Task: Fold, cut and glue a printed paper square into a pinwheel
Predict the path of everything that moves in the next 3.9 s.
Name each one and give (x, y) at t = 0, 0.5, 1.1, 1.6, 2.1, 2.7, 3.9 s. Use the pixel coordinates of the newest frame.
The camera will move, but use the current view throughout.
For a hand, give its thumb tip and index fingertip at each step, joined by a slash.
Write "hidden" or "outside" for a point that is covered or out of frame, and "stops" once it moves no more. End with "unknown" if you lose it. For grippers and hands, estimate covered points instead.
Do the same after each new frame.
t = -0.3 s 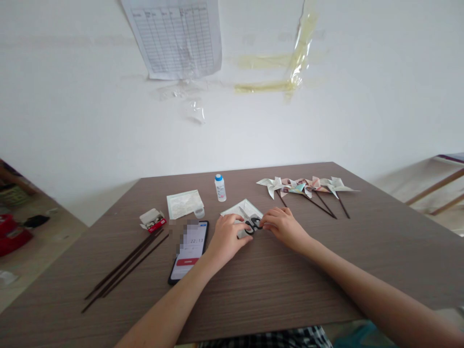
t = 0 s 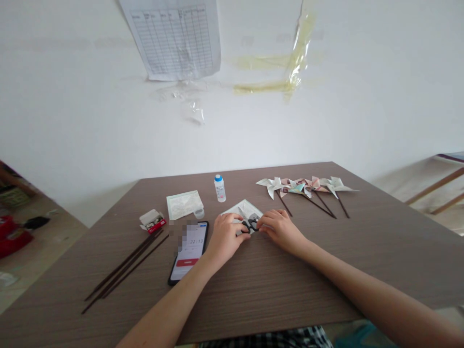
small black-handled scissors: (247, 223) (234, 215) (219, 209) (219, 205) (217, 204) stops
printed paper square: (244, 217) (244, 219) (247, 220) (247, 220) (247, 220) (248, 225) (242, 231)
left hand: (247, 235)/(250, 235) (229, 223)/(234, 226) (213, 217)/(218, 222) (210, 211)/(216, 215) (209, 209)/(215, 213) (234, 234)/(241, 229) (223, 239)/(232, 236)
right hand: (262, 227)/(256, 229) (257, 233)/(248, 229) (262, 227)/(258, 231) (263, 228)/(258, 231) (261, 229)/(257, 230) (260, 229)/(256, 232) (246, 199)/(239, 191)

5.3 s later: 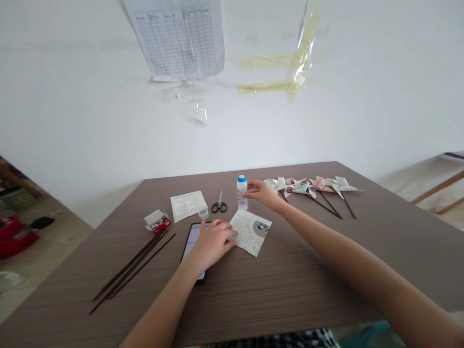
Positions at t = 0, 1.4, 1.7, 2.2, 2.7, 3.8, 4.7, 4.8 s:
printed paper square: (249, 232) (258, 233) (264, 235) stops
white glue bottle with blue top: (242, 193) (265, 213) (267, 209) (269, 210) (266, 214) stops
left hand: (233, 240)/(239, 238) (244, 243)/(252, 237) (245, 243)/(251, 236) (249, 246)/(254, 236) stops
right hand: (238, 196)/(240, 188) (266, 221)/(266, 223) (273, 208)/(261, 206) (263, 217)/(272, 219) (259, 222)/(270, 225) stops

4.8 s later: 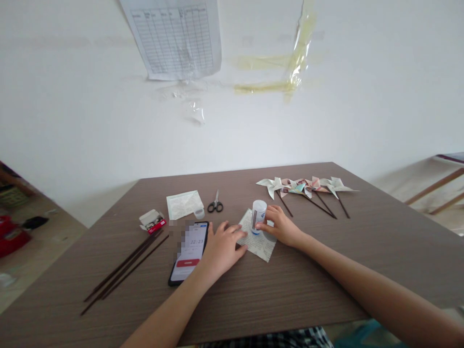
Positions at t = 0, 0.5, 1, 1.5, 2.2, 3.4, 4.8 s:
printed paper square: (257, 236) (257, 236) (257, 236) (257, 236) (252, 238) (243, 239) (248, 236)
white glue bottle with blue top: (258, 217) (262, 212) (271, 207) (268, 202) (264, 200) (220, 189) (222, 187)
left hand: (244, 246)/(248, 236) (244, 246)/(247, 235) (243, 246)/(248, 235) (241, 246)/(246, 235) (238, 247)/(243, 238) (227, 254)/(235, 239) (239, 245)/(240, 238)
right hand: (251, 226)/(261, 227) (255, 220)/(263, 223) (265, 212)/(260, 199) (270, 209)/(262, 197) (267, 206)/(257, 202) (223, 193)/(214, 190) (258, 249)/(259, 247)

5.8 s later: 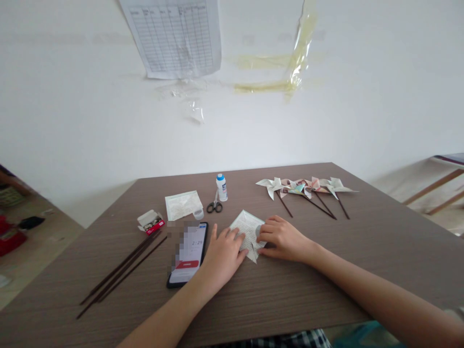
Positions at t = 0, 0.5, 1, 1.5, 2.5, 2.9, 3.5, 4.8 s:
right hand: (257, 250)/(259, 244) (258, 243)/(261, 246) (259, 234)/(257, 232) (257, 237)/(253, 238) stops

